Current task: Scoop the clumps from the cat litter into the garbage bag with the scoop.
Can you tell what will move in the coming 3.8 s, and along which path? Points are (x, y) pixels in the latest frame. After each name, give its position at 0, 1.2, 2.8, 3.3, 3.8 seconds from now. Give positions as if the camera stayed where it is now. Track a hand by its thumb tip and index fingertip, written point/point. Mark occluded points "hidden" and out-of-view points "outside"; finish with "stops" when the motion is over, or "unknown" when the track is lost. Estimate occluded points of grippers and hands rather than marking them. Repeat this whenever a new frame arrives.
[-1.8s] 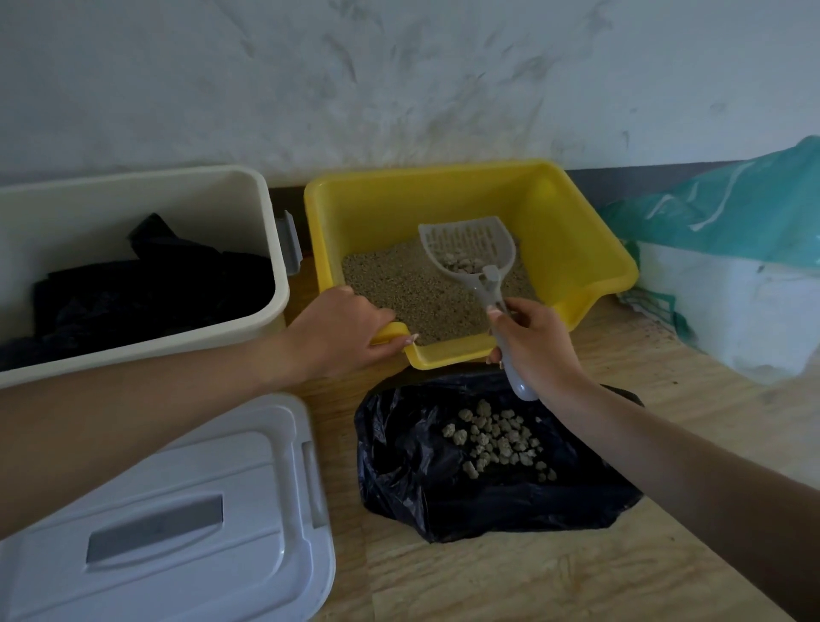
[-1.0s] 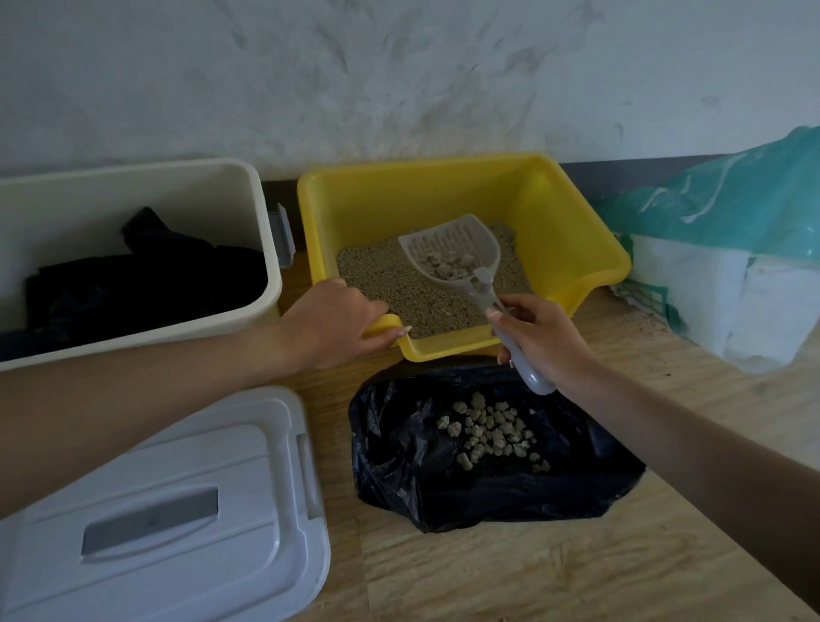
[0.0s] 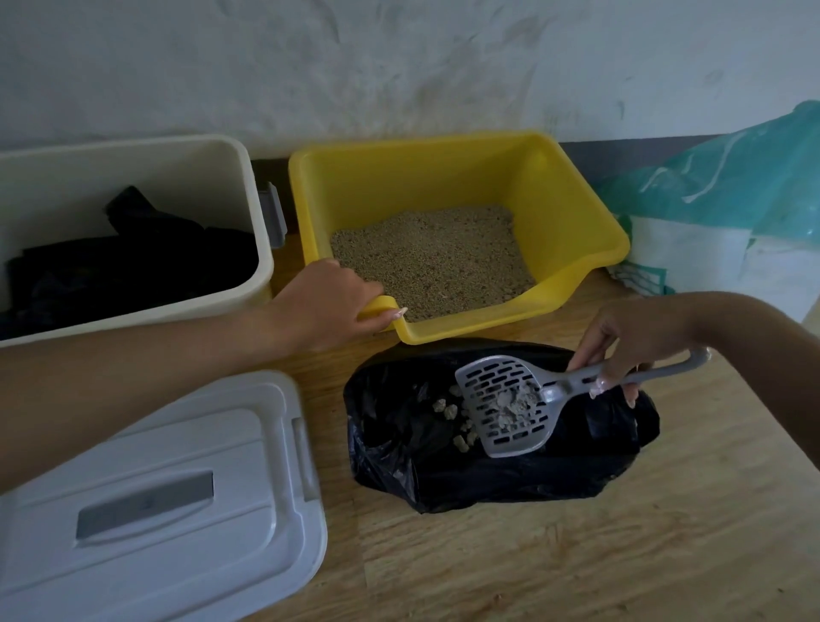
gray slotted litter scoop: (553, 391) (571, 359) (528, 248) (531, 266) (503, 268)
left hand: (404, 313)/(376, 303) (406, 309)/(370, 304) (402, 301)/(358, 314) (402, 316)/(381, 307) (406, 298)/(368, 310)
right hand: (601, 391)/(572, 383) (607, 347)/(626, 361) (540, 222)/(562, 239) (552, 252)/(555, 261) (516, 272)/(515, 272)

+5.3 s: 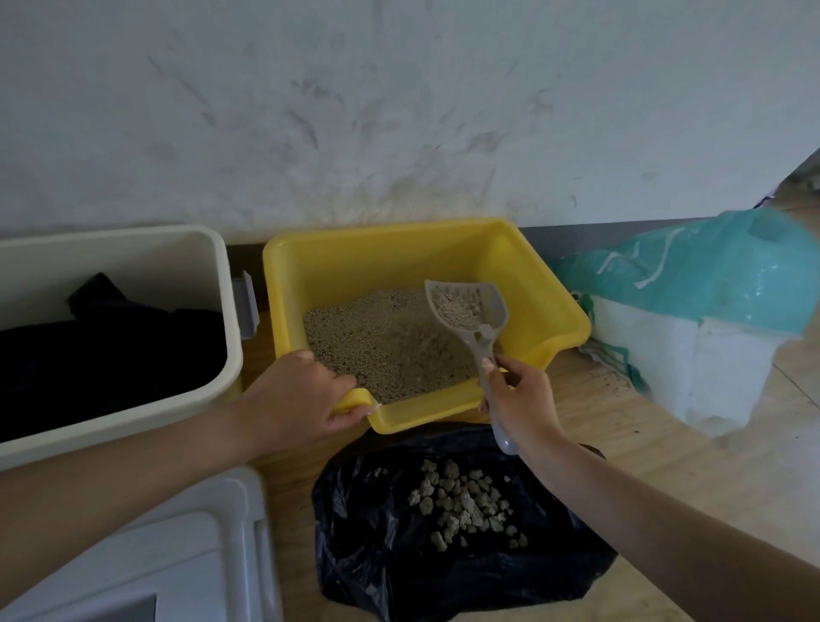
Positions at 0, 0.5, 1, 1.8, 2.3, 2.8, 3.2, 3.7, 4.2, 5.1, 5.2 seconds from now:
gray slotted litter scoop: (480, 337) (471, 341) (471, 357) (467, 394) (535, 498) (544, 501) (555, 436) (456, 335) (397, 359) (414, 326) (422, 322)
left hand: (378, 399)/(342, 399) (369, 397)/(335, 395) (370, 397)/(335, 396) (370, 395)/(330, 399) (363, 407)/(342, 388) (368, 406)/(336, 394) (372, 396)/(331, 399) stops
right hand: (486, 359)/(482, 352) (481, 365)/(478, 354) (488, 377)/(486, 365) (504, 426)/(488, 403) (563, 504)/(552, 499) (564, 493)/(593, 489) (595, 438)/(593, 438) (468, 335)/(476, 330) (411, 361)/(409, 355) (434, 352)/(429, 335) (437, 351)/(433, 333)

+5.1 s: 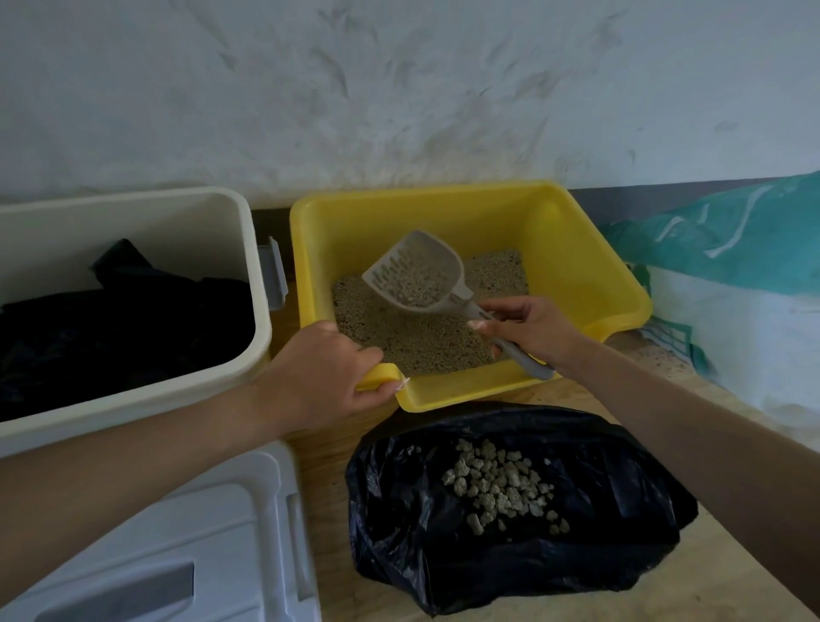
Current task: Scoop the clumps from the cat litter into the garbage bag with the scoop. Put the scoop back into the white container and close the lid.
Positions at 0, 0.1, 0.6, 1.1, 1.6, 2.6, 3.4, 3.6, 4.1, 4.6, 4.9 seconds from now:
gray slotted litter scoop: (452, 298) (462, 293) (502, 308) (464, 341) (511, 359) (560, 347) (515, 317) (426, 237) (113, 248) (75, 316) (105, 333)
left hand: (405, 374)/(364, 373) (406, 373)/(365, 373) (408, 374)/(369, 372) (407, 374)/(366, 373) (407, 379)/(375, 372) (405, 388)/(377, 369) (308, 323)/(302, 340) (218, 317)/(223, 342) (68, 364)/(67, 396) (42, 365)/(48, 393) (40, 359)/(51, 383)
right hand: (474, 326)/(468, 308) (478, 325)/(473, 306) (513, 324)/(514, 322) (477, 349)/(486, 362) (520, 359)/(544, 386) (566, 351)/(607, 376) (525, 329)/(549, 358) (436, 282)/(450, 269) (140, 280)/(162, 263) (100, 345)/(122, 323) (134, 363)/(158, 342)

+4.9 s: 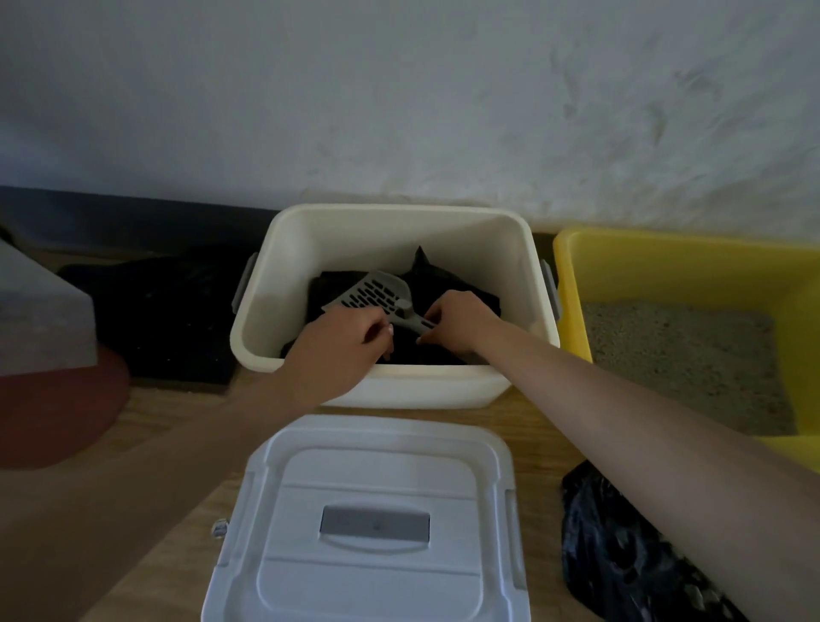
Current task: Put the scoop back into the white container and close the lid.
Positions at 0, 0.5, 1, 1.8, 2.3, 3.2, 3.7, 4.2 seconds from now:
left hand: (389, 323)/(387, 342) (389, 331)/(386, 351) (387, 332)/(382, 354) (384, 333)/(388, 348) (385, 328)/(385, 348) (297, 494)/(302, 465) (281, 513)/(243, 476) (257, 492)/(210, 502)
right hand: (414, 339)/(425, 327) (431, 328)/(418, 317) (416, 346)/(401, 323) (428, 316)/(413, 312) (457, 306)/(433, 304) (510, 493)/(505, 479) (510, 520)/(527, 490) (496, 516)/(504, 521)

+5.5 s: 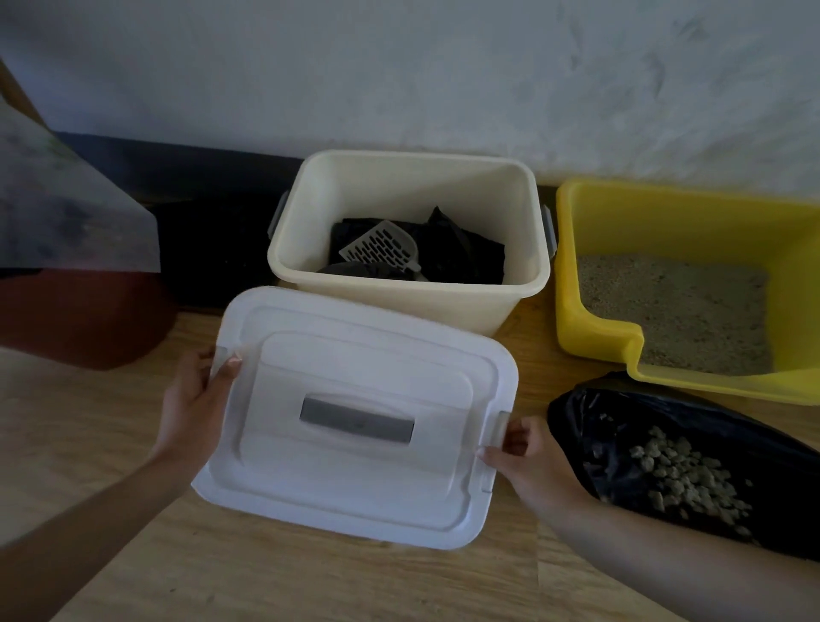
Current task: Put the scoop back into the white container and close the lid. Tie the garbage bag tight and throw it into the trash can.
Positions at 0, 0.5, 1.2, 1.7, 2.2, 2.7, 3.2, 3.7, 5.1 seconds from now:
white container lid with gray handle: (357, 419) (352, 310) (402, 189) (411, 200) (413, 203) (404, 202) (404, 202) (406, 202) (567, 225)
left hand: (234, 354)/(234, 356) (194, 244)/(194, 251) (285, 173)/(288, 156) (308, 187)/(308, 180) (313, 193)/(311, 212) (299, 189)/(289, 201) (301, 188)/(288, 203) (300, 186)/(285, 204) (699, 450)/(702, 447)
right hand: (475, 447)/(497, 430) (489, 338)/(525, 306) (516, 209)/(551, 173) (515, 213)/(539, 193) (514, 222)/(534, 211) (504, 218)/(557, 209) (511, 220)/(519, 221) (513, 221)/(521, 227) outside

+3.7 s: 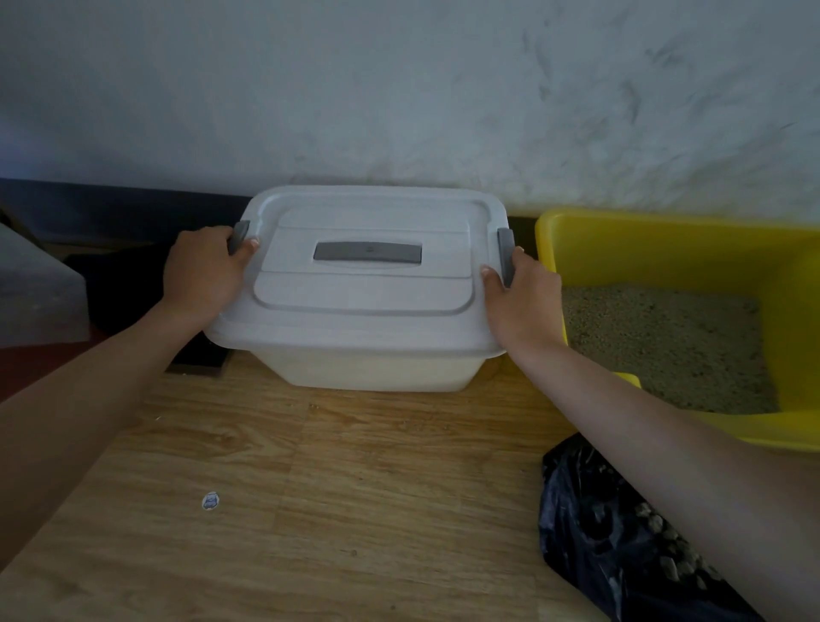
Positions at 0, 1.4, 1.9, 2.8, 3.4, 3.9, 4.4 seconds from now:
black plastic garbage bag: (634, 541) (634, 541) (706, 559) (758, 531) (803, 501) (819, 498) outside
white container lid with gray handle: (368, 253) (451, 272) stops
left hand: (255, 233)/(241, 251) (717, 525)/(720, 519) (611, 572)/(649, 556) (777, 486)/(811, 506) outside outside outside
right hand: (490, 263)/(500, 267) outside outside outside outside outside outside

